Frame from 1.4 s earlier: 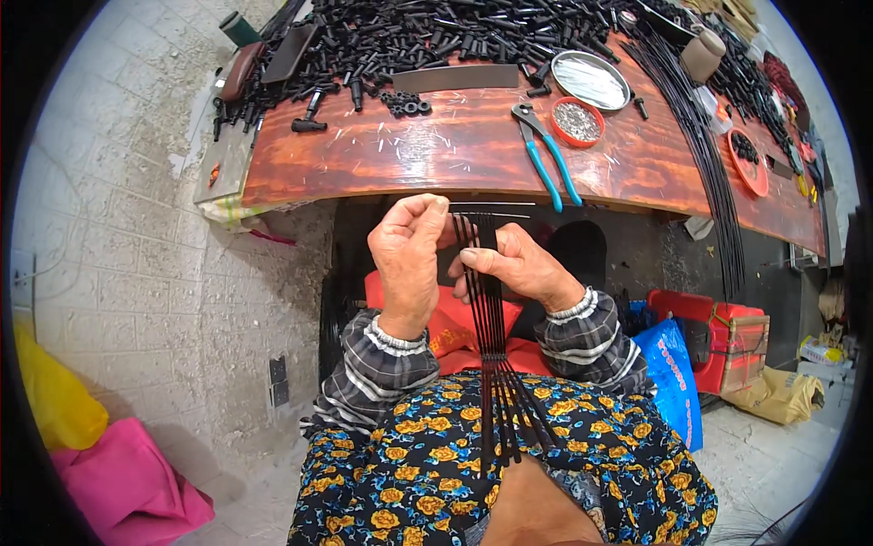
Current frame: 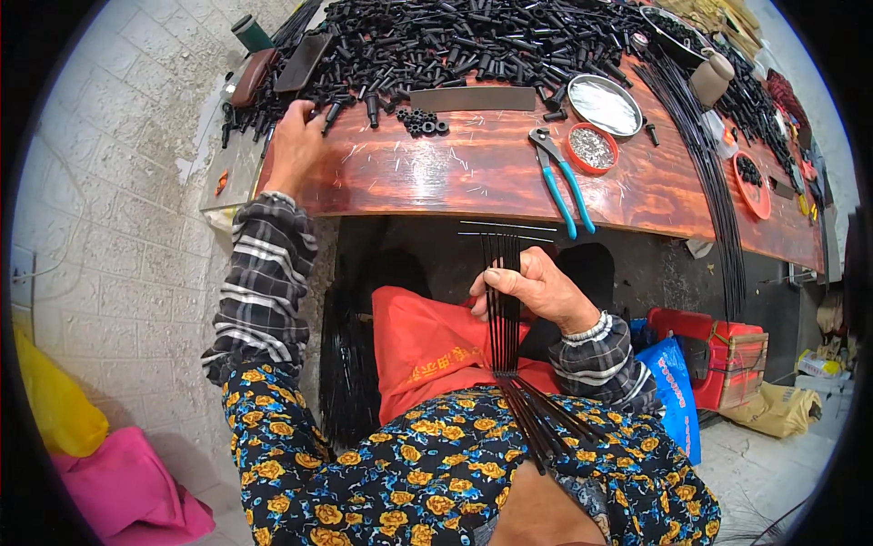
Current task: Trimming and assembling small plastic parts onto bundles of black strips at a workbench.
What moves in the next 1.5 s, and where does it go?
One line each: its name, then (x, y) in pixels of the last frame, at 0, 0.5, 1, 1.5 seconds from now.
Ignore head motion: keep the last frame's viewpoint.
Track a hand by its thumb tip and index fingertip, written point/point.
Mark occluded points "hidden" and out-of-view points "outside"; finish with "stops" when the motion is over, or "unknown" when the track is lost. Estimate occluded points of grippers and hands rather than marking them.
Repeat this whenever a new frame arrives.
left hand: (320, 118)/(315, 108) (353, 87)/(339, 89) (347, 100)/(335, 100) (433, 196)/(439, 175)

